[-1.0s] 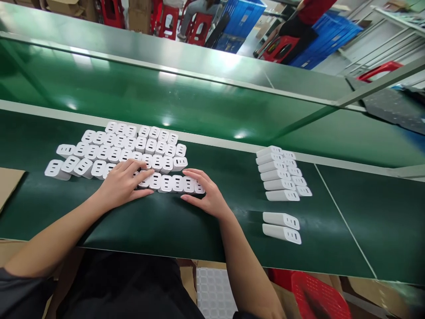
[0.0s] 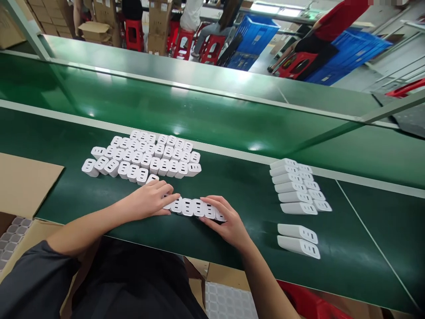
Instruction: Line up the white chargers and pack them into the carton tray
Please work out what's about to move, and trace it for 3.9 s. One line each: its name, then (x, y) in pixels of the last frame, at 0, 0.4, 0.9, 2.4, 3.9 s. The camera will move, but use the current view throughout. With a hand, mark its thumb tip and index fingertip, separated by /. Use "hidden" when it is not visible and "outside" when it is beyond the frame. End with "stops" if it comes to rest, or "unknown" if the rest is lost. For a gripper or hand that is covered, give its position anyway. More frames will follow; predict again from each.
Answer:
white charger: (89, 166) (89, 166) (89, 166) (82, 190) (95, 194)
bunch of four white chargers: (118, 168) (115, 170) (118, 170) (109, 182) (119, 198)
bunch of four white chargers: (185, 206) (171, 207) stops
white charger: (209, 211) (200, 211) stops
left hand: (170, 212)/(178, 195) (136, 189)/(142, 168) (124, 179)/(129, 166) (90, 196)/(90, 175) (122, 168)/(125, 176)
right hand: (202, 215)/(200, 199) (184, 204)/(179, 184) (143, 186)/(138, 170) (99, 186)/(106, 172) (97, 240)/(96, 235)

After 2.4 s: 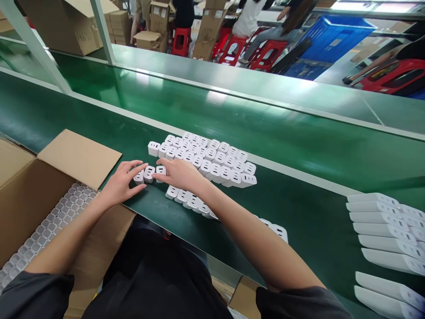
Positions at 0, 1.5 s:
white charger: (139, 175) (149, 181)
bunch of four white chargers: (160, 174) (171, 190)
left hand: (145, 182)/(148, 164) (179, 163)/(176, 171)
right hand: (154, 175)/(158, 164) (148, 222)/(146, 218)

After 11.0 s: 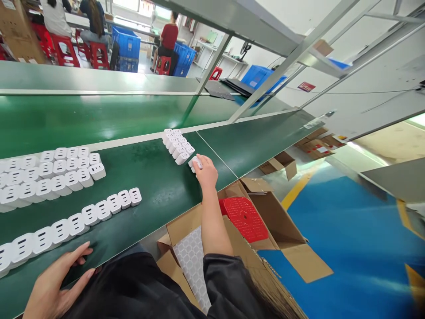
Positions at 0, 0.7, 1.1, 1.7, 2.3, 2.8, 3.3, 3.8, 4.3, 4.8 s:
white charger: hidden outside outside outside outside outside outside outside outside (55, 299)
white charger: (195, 164) (183, 163) stops
left hand: (90, 266)/(88, 239) (53, 283)/(45, 273) outside outside outside outside outside outside (11, 307)/outside (71, 307)/(61, 273)
right hand: (194, 162)/(195, 156) (139, 196)/(135, 187) (69, 235)/(53, 219) (56, 234)/(45, 217) (58, 244)/(46, 227) (58, 245)/(44, 229) (41, 258)/(17, 251) outside outside (58, 314)/(40, 296)

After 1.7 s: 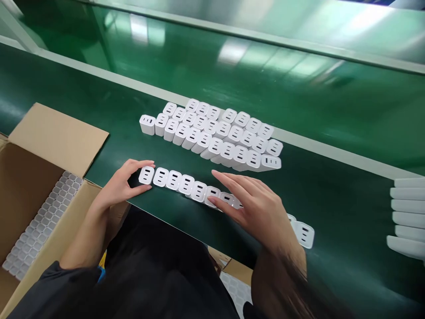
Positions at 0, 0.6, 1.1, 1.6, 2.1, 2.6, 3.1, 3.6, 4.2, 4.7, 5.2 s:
white charger: (146, 175) (149, 174) (140, 176) (150, 203) (168, 216) (176, 224) (196, 246) (211, 242) (224, 240) (257, 251) (262, 257)
white charger: (226, 200) (226, 200) (226, 200) (226, 200) (226, 200) (226, 200) (226, 200) (226, 200) (226, 200) (229, 213) (234, 240)
left hand: (151, 186)/(153, 164) (160, 189)/(164, 160) (150, 185)/(145, 169) (165, 204)/(152, 191) (179, 217)/(169, 203) (180, 227)/(184, 211) (190, 255)/(200, 229) (200, 244)/(216, 227) (207, 209)/(224, 198) (223, 216)/(232, 203) (226, 240)/(239, 231)
right hand: (211, 194)/(214, 173) (204, 201)/(205, 180) (204, 202)/(204, 181) (202, 208)/(200, 192) (183, 247)/(171, 229) (187, 249)/(181, 238) (192, 259)/(192, 236) (206, 251)/(211, 231) (212, 247)/(223, 231) (235, 254)/(262, 241) (231, 252)/(254, 236)

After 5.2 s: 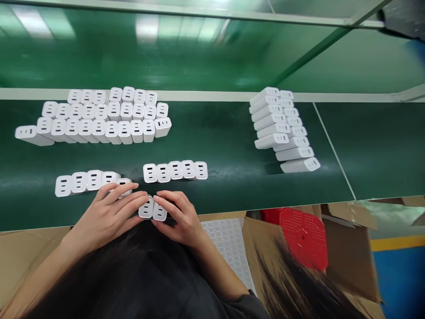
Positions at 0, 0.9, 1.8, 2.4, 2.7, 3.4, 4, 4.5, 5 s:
white charger: (160, 210) (293, 180) (282, 164) (275, 153) stops
white charger: (146, 207) (274, 176) (277, 169) (280, 164) stops
bunch of four white chargers: (87, 182) (87, 182) (87, 182) (85, 183) (85, 183) (85, 188) (85, 189) outside outside
bunch of four white chargers: (157, 173) (157, 173) (157, 173) (154, 175) (142, 175) (135, 180) (131, 182) (130, 187) (130, 187)
right hand: (154, 217)/(153, 197) (272, 172)/(289, 167) (262, 137)/(285, 120) (159, 183)/(155, 161) (145, 185)/(142, 163) (122, 189)/(117, 171) (122, 189)/(115, 171) (28, 295)/outside outside

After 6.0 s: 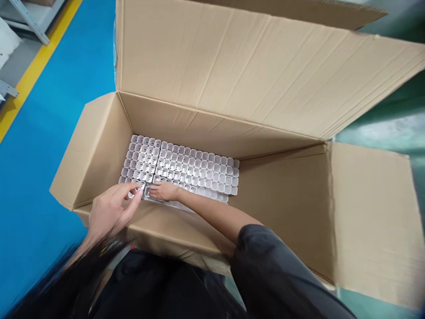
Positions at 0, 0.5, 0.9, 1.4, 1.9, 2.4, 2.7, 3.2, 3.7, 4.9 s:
bunch of four white chargers: (154, 191) (153, 187) (164, 197) stops
bunch of four white chargers: outside outside outside outside outside outside outside outside (191, 203) (183, 186)
right hand: (154, 195)/(152, 196) (155, 189)/(149, 190) (323, 285)/(295, 247) unknown

